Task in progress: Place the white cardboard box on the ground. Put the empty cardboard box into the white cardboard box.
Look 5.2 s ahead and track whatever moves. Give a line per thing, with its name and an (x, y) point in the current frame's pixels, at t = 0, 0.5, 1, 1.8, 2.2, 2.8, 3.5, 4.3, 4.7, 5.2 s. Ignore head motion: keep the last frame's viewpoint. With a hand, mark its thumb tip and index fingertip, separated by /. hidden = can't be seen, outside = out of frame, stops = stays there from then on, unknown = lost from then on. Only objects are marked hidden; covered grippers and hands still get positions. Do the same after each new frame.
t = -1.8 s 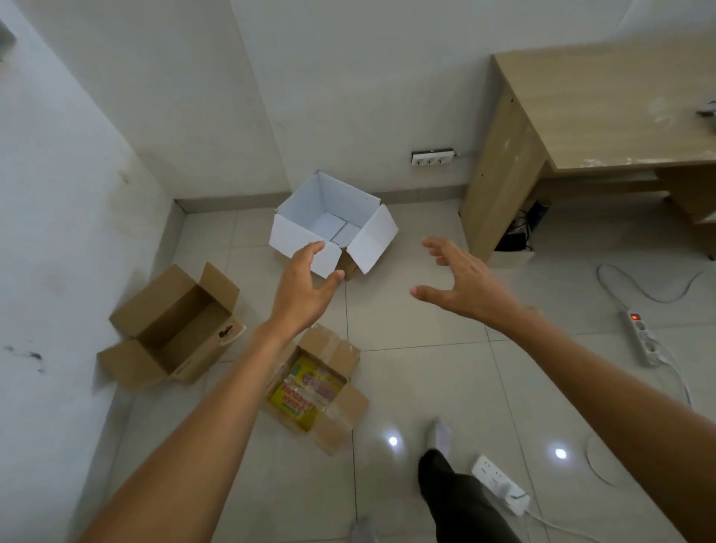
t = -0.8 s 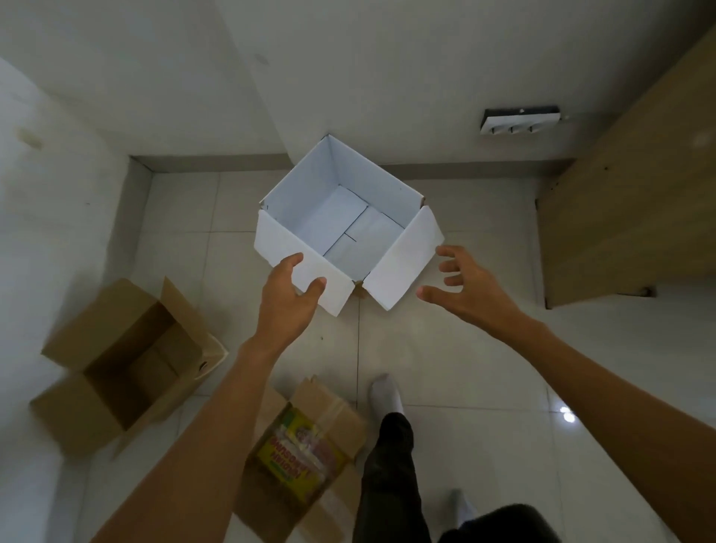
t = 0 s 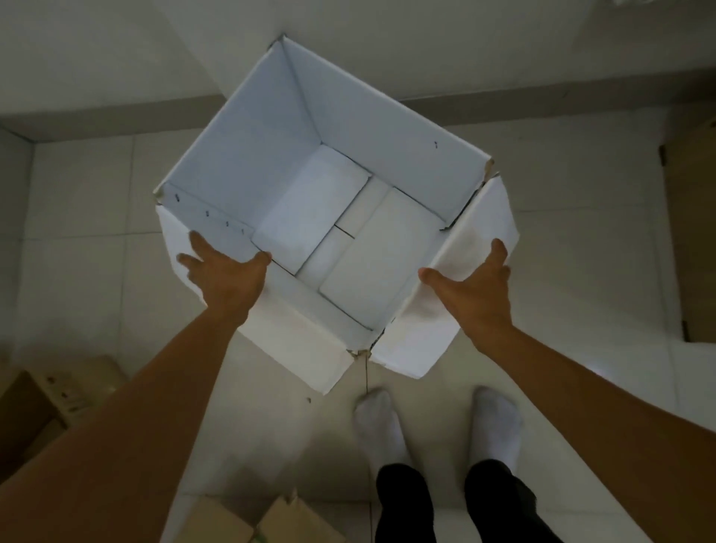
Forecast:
large white cardboard box: (332, 213) (342, 197) (353, 207) (371, 199) (369, 200) (369, 173) stops
plain brown cardboard box: (45, 414) (45, 414) (45, 414) (45, 414) (45, 414) (45, 414) (45, 414) (45, 414) (45, 414) (74, 426)
left hand: (271, 252)/(195, 233) (280, 272)/(226, 264) (210, 202)/(197, 202) (230, 225)/(220, 234) (229, 230)/(221, 236) (227, 393)/(179, 367) outside outside outside outside
right hand: (419, 269)/(489, 239) (458, 228)/(477, 207) (462, 242)/(489, 207) (490, 187)/(508, 143) (482, 190)/(508, 139) (377, 358)/(386, 296) outside outside outside/(24, 537) (39, 451)/(51, 402)

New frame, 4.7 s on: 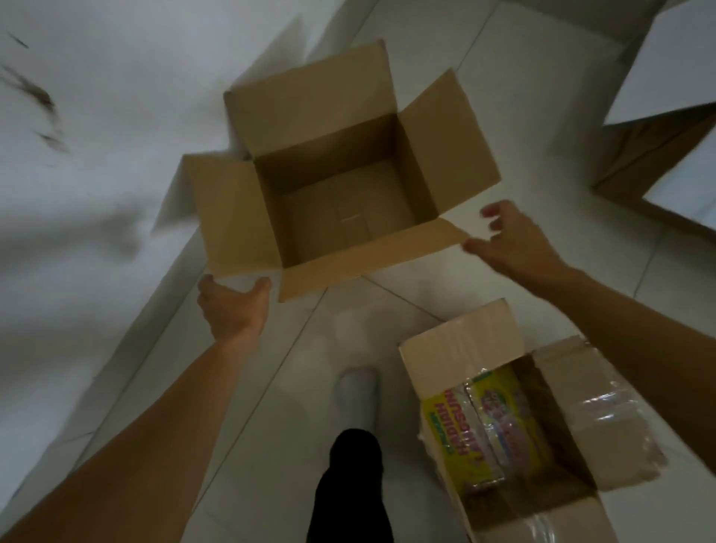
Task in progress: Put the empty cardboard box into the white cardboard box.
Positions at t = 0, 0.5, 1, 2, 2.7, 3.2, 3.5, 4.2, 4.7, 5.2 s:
plain brown cardboard box: (341, 188) (343, 198) (356, 201) (350, 195) stops
taped cardboard box with yellow printed interior: (506, 437) (506, 437) (506, 437) (506, 437) (506, 437) (506, 437) (506, 437) (486, 415) (492, 419) (493, 417)
left hand: (267, 277)/(209, 277) (239, 248)/(223, 240) (240, 183)/(243, 182) (237, 161)/(234, 171) (285, 239)/(249, 206) (428, 425)/(385, 394) (438, 451)/(400, 430) (432, 477)/(435, 463) (464, 514)/(464, 499) (456, 488)/(426, 496)
right hand: (461, 239)/(482, 209) (456, 166)/(484, 133) (465, 240)/(468, 235) (422, 243)/(430, 238) (468, 286)/(474, 291) (591, 455)/(597, 454) outside/(592, 539) outside (612, 540)/(601, 537) (617, 542)/(634, 534)

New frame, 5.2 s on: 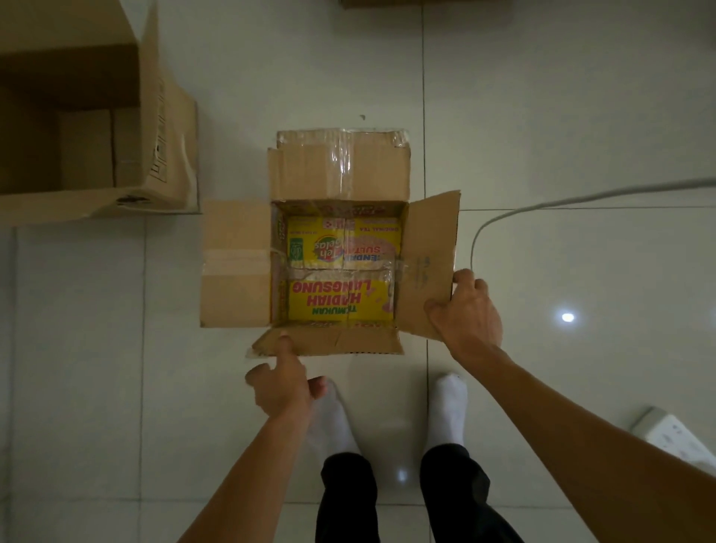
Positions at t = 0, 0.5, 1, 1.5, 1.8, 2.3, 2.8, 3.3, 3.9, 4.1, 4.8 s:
plain brown cardboard box: (89, 123) (89, 123) (89, 123) (89, 123) (86, 134) (40, 102) outside outside outside outside outside
left hand: (283, 336)/(280, 362) (109, 291)/(97, 326) outside outside outside outside outside outside unknown
right hand: (434, 297)/(451, 283) (293, 223)/(318, 203) (73, 95)/(131, 80) (102, 83)/(126, 29) (107, 91)/(134, 83) (76, 35)/(87, 41) outside outside unknown

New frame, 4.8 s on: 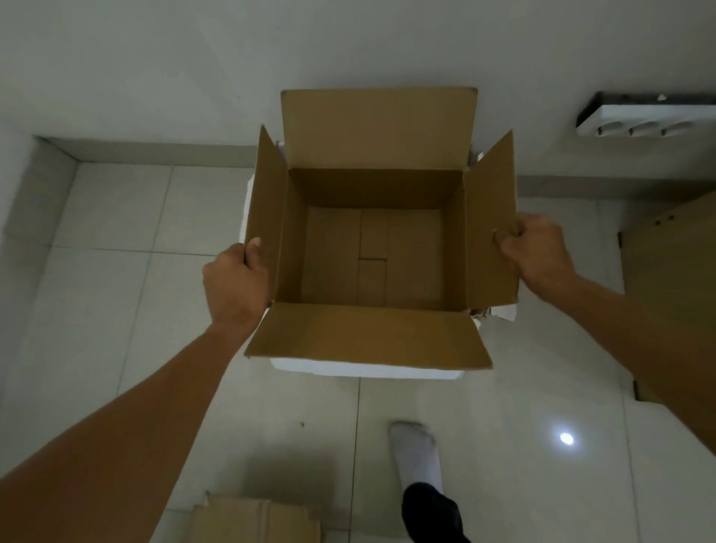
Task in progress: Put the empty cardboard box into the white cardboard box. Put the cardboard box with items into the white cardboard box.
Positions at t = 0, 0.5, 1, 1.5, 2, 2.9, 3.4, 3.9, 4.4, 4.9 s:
taped cardboard box with yellow printed interior: (255, 524) (255, 524) (255, 524) (255, 524) (255, 524) (255, 524) outside outside outside (329, 358)
left hand: (252, 237)/(255, 271) (272, 248)/(255, 241) (332, 300)/(279, 258) (316, 323)/(298, 305) (228, 529)/(209, 485) outside outside outside outside (54, 510)/outside
right hand: (498, 228)/(494, 236) (463, 239)/(475, 234) (462, 310)/(461, 264) (437, 302)/(444, 293) (370, 492)/(379, 456) outside outside outside outside outside

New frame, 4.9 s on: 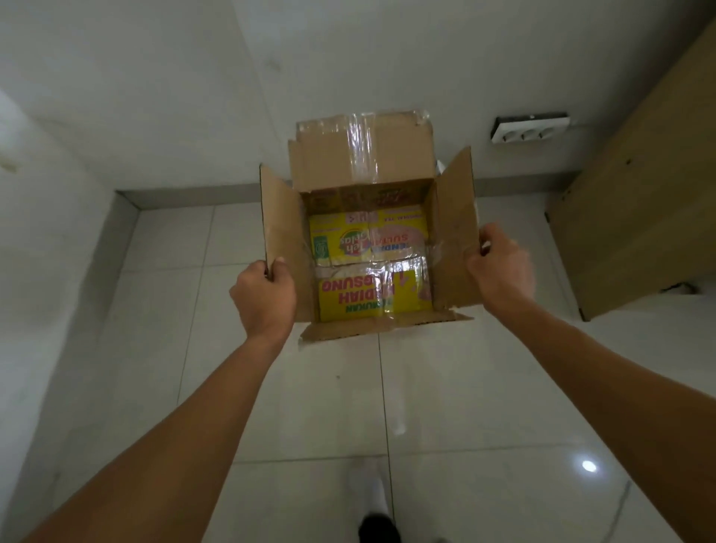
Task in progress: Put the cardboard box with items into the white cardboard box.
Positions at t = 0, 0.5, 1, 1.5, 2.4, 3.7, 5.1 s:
taped cardboard box with yellow printed interior: (369, 249) (375, 195) (369, 175) (379, 178) (373, 172) (374, 224) (373, 233)
left hand: (278, 258)/(277, 288) (306, 186)/(306, 202) (318, 177)/(319, 188) (315, 175)/(312, 187) (319, 180)/(315, 189) (358, 248)/(316, 240) (363, 255)/(336, 231)
right hand: (471, 242)/(471, 245) (454, 172)/(453, 172) (434, 161)/(436, 165) (447, 145)/(448, 150) (442, 166)/(447, 172) (429, 254)/(436, 252) (425, 247)/(415, 243)

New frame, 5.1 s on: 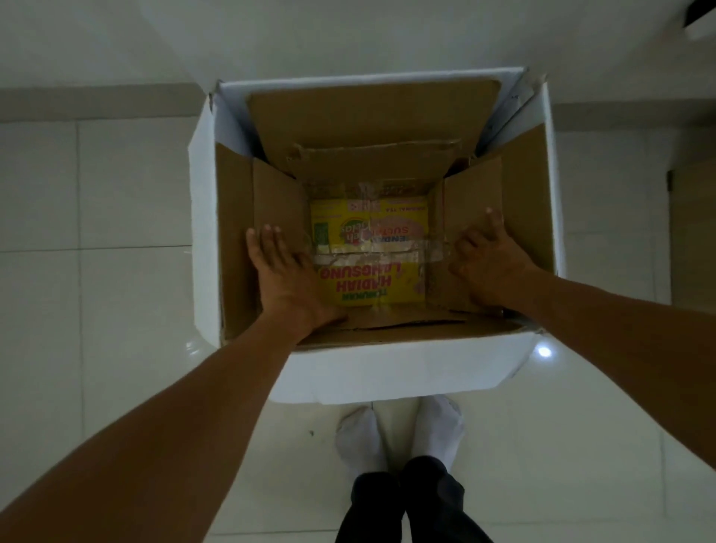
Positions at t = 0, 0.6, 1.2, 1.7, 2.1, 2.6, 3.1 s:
large white cardboard box: (375, 233) (377, 235) (408, 240) (525, 257) (618, 271) (649, 276) (662, 283)
plain brown cardboard box: (378, 207) (380, 214) (419, 225) (570, 248) (678, 264) (714, 270) outside
taped cardboard box with yellow printed interior: (371, 244) (373, 245) (412, 258) (565, 282) (658, 291) (692, 296) (715, 308)
left hand: (351, 304)/(297, 239) (249, 300)/(191, 272) (289, 300)/(281, 297) (444, 325)/(429, 324) (551, 327)/(529, 326) (588, 336)/(562, 332) (593, 337)/(561, 328)
right hand: (471, 284)/(451, 261) (527, 279)/(566, 227) (566, 287)/(563, 280) (708, 303)/(707, 295) outside outside outside

